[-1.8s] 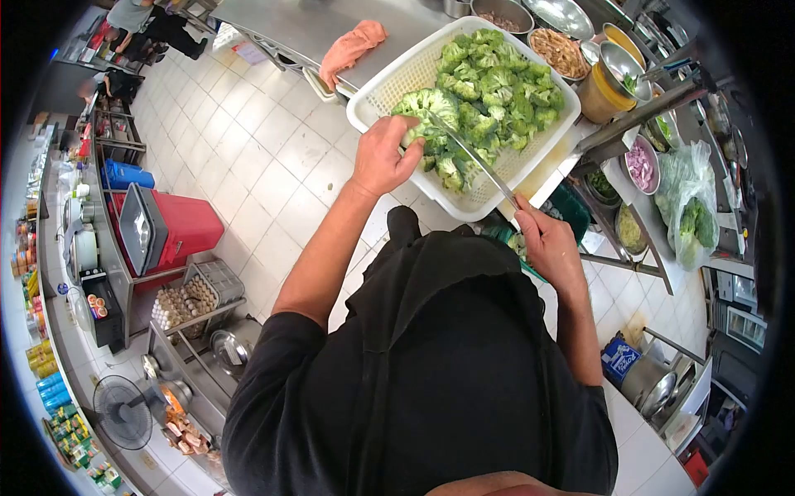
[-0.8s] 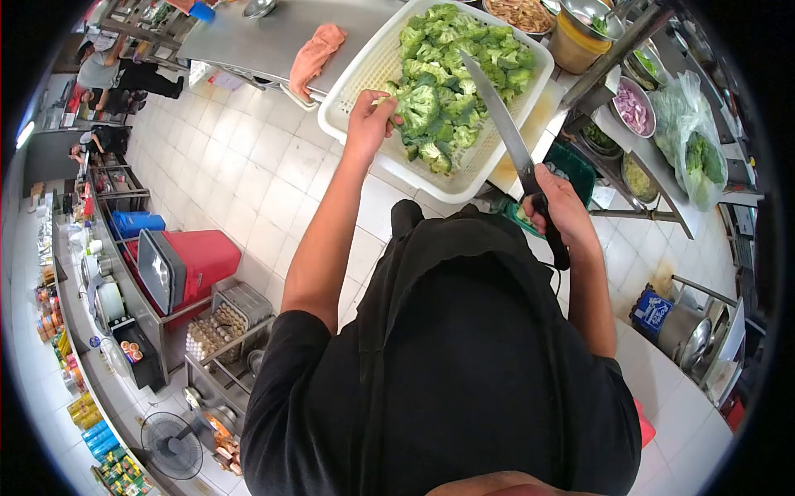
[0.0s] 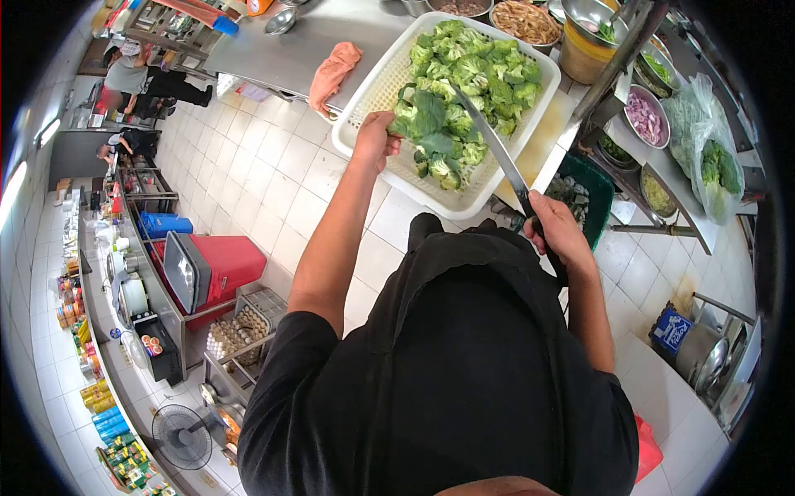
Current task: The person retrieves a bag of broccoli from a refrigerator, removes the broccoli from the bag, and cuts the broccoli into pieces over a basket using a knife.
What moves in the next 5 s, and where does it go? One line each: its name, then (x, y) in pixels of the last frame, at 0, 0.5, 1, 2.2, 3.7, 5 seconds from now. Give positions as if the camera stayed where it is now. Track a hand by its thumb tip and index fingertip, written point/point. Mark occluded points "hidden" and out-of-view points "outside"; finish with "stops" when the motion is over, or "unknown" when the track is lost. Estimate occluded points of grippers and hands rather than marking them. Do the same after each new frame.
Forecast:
large black-handled knife: (509, 171) (499, 175) (499, 174) (466, 139) (451, 152) (441, 146)
leafy broccoli stalk with florets: (419, 115) (431, 114) (433, 108) (419, 95) (387, 92) (382, 108)
left hand: (391, 113)/(395, 117) (408, 118)/(423, 125) (409, 115)/(428, 120) (401, 106)/(415, 109) (375, 110)/(377, 104) (370, 128)/(370, 124)
right hand: (532, 191)/(523, 211) (533, 207)/(530, 198) (534, 205)/(533, 199) (489, 159)/(497, 151) (477, 187)/(481, 169) (463, 175)/(471, 150)

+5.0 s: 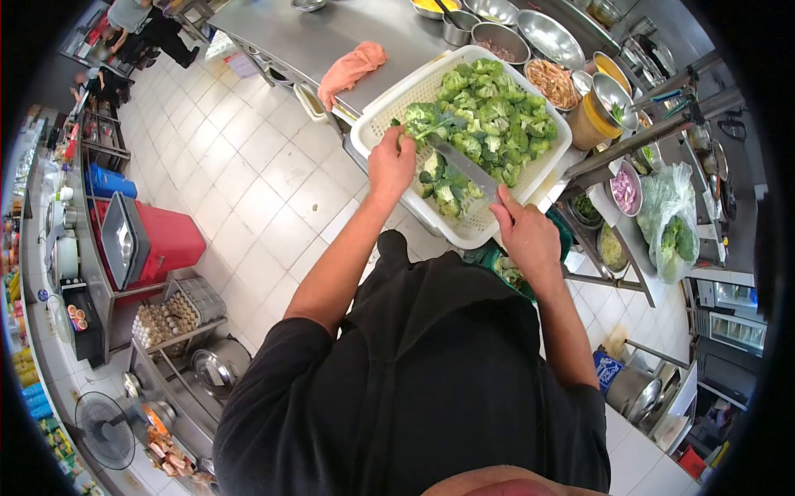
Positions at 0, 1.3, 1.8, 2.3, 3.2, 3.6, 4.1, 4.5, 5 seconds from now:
large black-handled knife: (479, 177) (490, 196) (481, 207) (485, 184) (476, 179) (476, 175) (520, 185) (536, 143) (543, 142)
leafy broccoli stalk with florets: (425, 122) (438, 126) (415, 115) (430, 116) (416, 108) (417, 114) (427, 110) (498, 175) (475, 161)
left hand: (408, 137)/(404, 132) (418, 145)/(418, 132) (390, 123)/(396, 125) (404, 125)/(416, 127) (392, 121)/(395, 122) (395, 126)/(397, 127) (406, 131)/(406, 122) (467, 184)/(479, 170) (456, 189)/(447, 144)
right hand: (496, 209)/(504, 188) (508, 206)/(499, 223) (503, 240)/(500, 227) (503, 226)/(508, 203) (498, 216)/(500, 198) (488, 201)/(490, 189) (534, 203)/(515, 216) (522, 156)/(517, 160) (508, 166)/(516, 142)

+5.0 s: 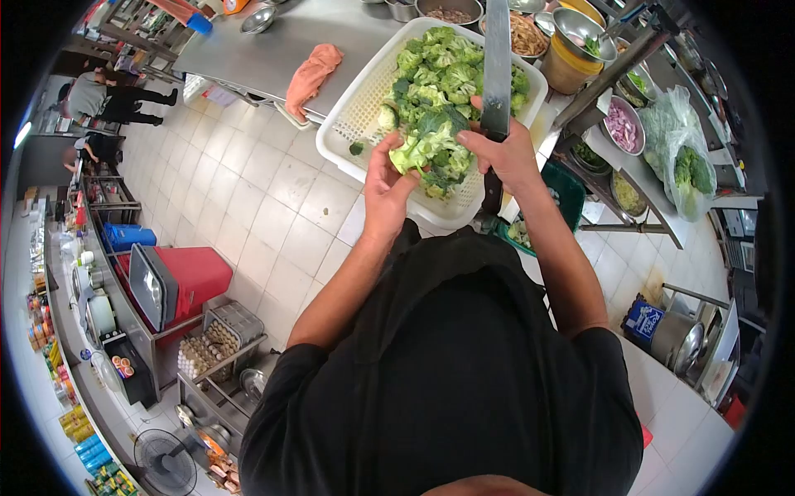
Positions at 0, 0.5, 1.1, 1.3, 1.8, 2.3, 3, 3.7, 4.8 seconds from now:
large black-handled knife: (496, 99) (483, 103) (457, 176) (451, 175) (403, 147) (566, 220) (630, 270) (587, 198) (473, 136)
leafy broccoli stalk with florets: (427, 141) (424, 137) (392, 115) (393, 121) (385, 142) (370, 124) hidden hidden hidden
broccoli crown piece: hidden hidden hidden hidden hidden (428, 166) (428, 166) (431, 182) (430, 147)
left hand: (416, 174)/(396, 132) (402, 150)/(401, 140) (378, 129)/(377, 125) (377, 131)/(375, 126) (373, 141)/(373, 135) (363, 124)/(361, 113) (557, 181)/(576, 153) (431, 199)/(438, 171) (404, 120)/(436, 125)
right hand: (459, 137)/(471, 107) (487, 151)/(492, 152) (480, 221)/(494, 218) (471, 216)/(483, 213) (407, 162)/(413, 163) (551, 233)/(552, 236) (613, 274)/(612, 277) (566, 229)/(572, 215) (494, 159)/(473, 142)

